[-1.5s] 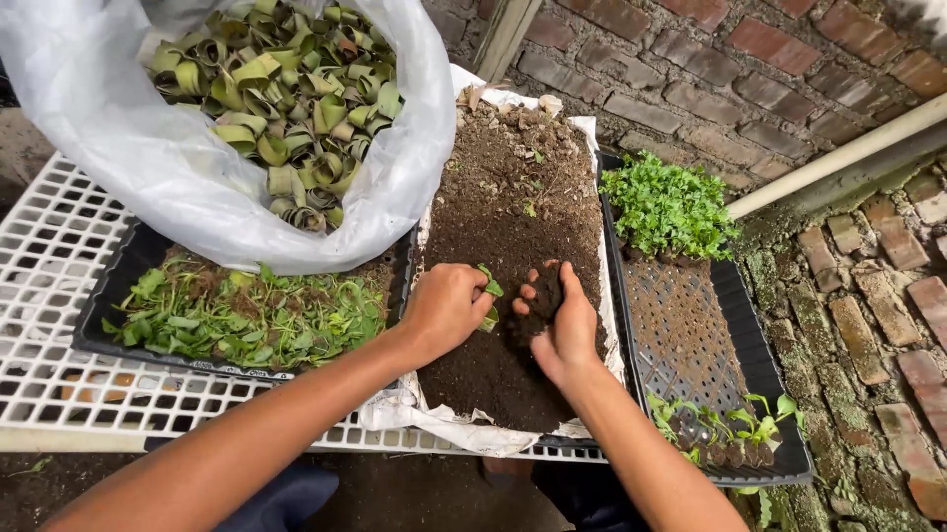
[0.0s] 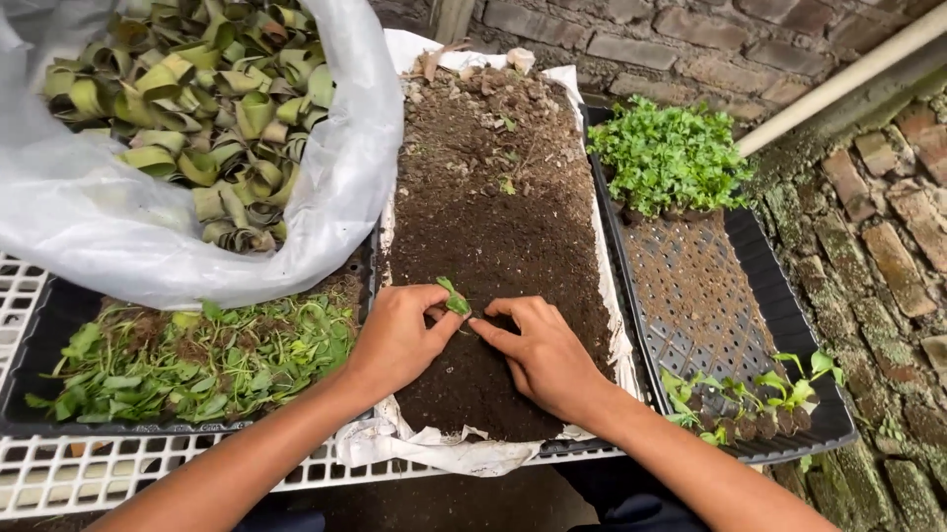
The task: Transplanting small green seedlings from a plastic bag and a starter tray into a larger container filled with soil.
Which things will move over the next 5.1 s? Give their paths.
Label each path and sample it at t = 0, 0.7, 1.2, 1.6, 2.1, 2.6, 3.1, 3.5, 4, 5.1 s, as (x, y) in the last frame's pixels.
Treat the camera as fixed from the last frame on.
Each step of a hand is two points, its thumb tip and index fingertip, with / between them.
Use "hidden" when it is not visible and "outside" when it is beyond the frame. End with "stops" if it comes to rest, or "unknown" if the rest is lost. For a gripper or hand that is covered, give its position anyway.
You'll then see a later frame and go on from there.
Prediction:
left hand: (456, 313)/(450, 324) (463, 316)/(459, 323) (463, 317)/(464, 320) (464, 317)/(465, 320) (453, 308)/(455, 311) (456, 315)/(463, 313) (455, 319)/(458, 320) (457, 319)/(461, 320) (460, 324)/(471, 322) (456, 317)/(462, 317)
right hand: (506, 340)/(477, 325) (509, 350)/(471, 328) (506, 347)/(472, 321) (498, 350)/(474, 327) (497, 380)/(496, 351) (495, 330)/(482, 301) (502, 372)/(474, 321) (507, 367)/(478, 327) (500, 374)/(471, 334) (506, 332)/(500, 298)

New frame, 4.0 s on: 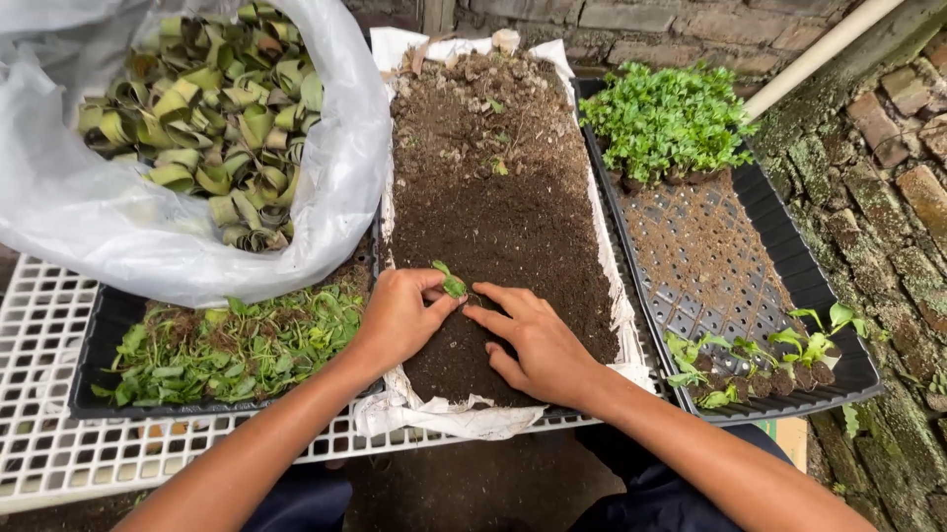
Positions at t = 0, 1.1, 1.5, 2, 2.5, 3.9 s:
small green seedling: (453, 284) (441, 286) (464, 309) (473, 315) (515, 301) (747, 343)
left hand: (454, 301)/(465, 299) (447, 294)/(453, 294) (465, 310)/(467, 319) (474, 316)/(475, 321) (496, 302)/(505, 300) (672, 306)/(677, 294)
right hand: (496, 345)/(466, 310) (497, 304)/(488, 272) (475, 329)/(463, 301) (475, 341)/(470, 303) (562, 325)/(518, 280) (745, 221)/(729, 221)

